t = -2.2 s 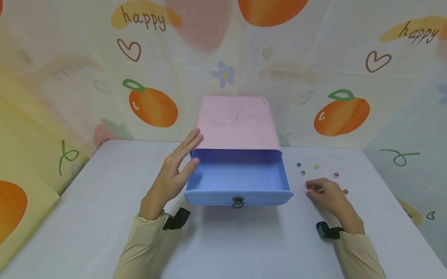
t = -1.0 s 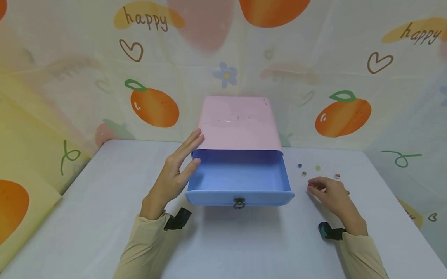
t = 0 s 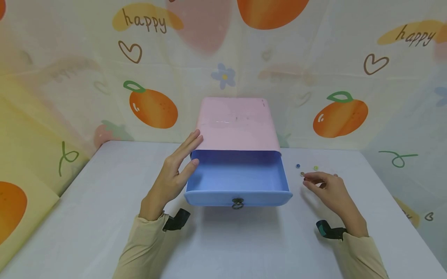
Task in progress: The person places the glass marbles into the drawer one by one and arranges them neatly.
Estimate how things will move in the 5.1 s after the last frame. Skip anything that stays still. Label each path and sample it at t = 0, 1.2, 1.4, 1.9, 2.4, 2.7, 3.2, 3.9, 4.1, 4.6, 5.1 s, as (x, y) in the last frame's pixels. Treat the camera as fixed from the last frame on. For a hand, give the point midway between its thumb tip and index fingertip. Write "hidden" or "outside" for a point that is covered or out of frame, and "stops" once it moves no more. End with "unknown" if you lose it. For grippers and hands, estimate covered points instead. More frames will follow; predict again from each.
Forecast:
red-brown glass marble: (305, 179) (304, 177) (304, 177) (304, 175) (302, 174) (303, 174) (302, 174) (298, 176) (295, 175) (287, 168) (274, 165)
right hand: (299, 179) (298, 178) (297, 177) (296, 176) (297, 175) (298, 175) (297, 176) (293, 180) (290, 179) (282, 172) (269, 168)

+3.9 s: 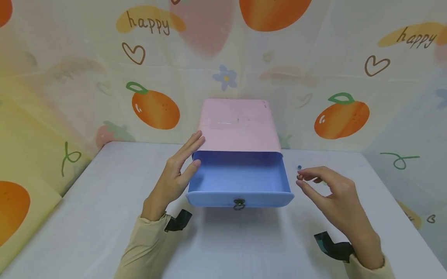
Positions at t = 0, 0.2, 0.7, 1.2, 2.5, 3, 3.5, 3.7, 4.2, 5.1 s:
red-brown glass marble: (300, 177) (296, 176) (288, 168) (276, 165) (254, 167) (251, 170) (251, 172) (250, 173) hidden hidden
right hand: (294, 180) (292, 179) (284, 172) (270, 169) (250, 169) (247, 172) (247, 174) (247, 175) (248, 174) (269, 171)

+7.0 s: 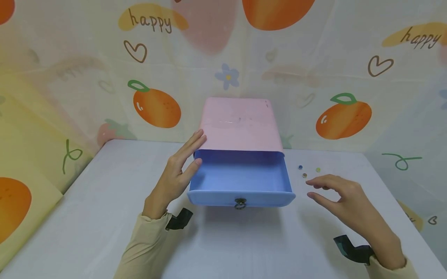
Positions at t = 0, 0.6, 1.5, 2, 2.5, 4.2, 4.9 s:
right hand: (303, 190) (311, 195) (321, 198) (324, 200) (326, 202) (332, 208) (332, 209)

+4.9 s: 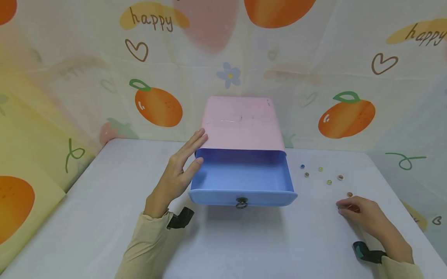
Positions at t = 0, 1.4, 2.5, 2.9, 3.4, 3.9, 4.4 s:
clear whitish glass marble: (340, 207) (335, 202) (328, 195) (324, 195) (319, 191) (316, 186) (311, 180)
right hand: (334, 208) (328, 204) (320, 197) (317, 196) (312, 192) (309, 187) (305, 181)

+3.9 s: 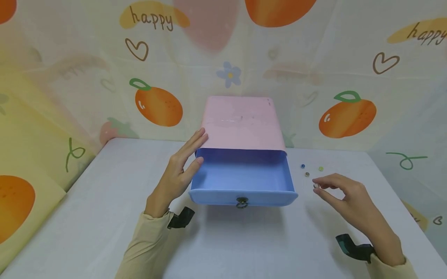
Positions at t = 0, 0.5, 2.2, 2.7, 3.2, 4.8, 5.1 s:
clear whitish glass marble: (316, 186) (311, 179) (294, 162) (282, 159) (270, 160) (256, 169) (255, 170)
right hand: (310, 187) (306, 181) (288, 165) (276, 164) (265, 165) (251, 171) (251, 172)

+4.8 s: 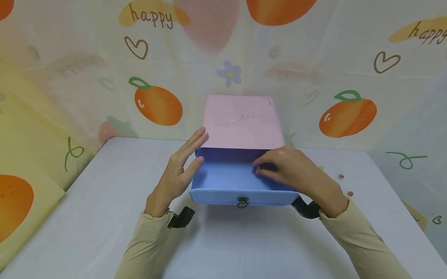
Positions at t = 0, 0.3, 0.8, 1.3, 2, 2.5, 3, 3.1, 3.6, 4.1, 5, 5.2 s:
clear whitish glass marble: (256, 168) (255, 170) (250, 180) hidden hidden hidden hidden hidden hidden hidden hidden hidden
right hand: (252, 171) (252, 172) (252, 170) (254, 171) (269, 165) (277, 163) (285, 167) (287, 167) (294, 168) (296, 166) stops

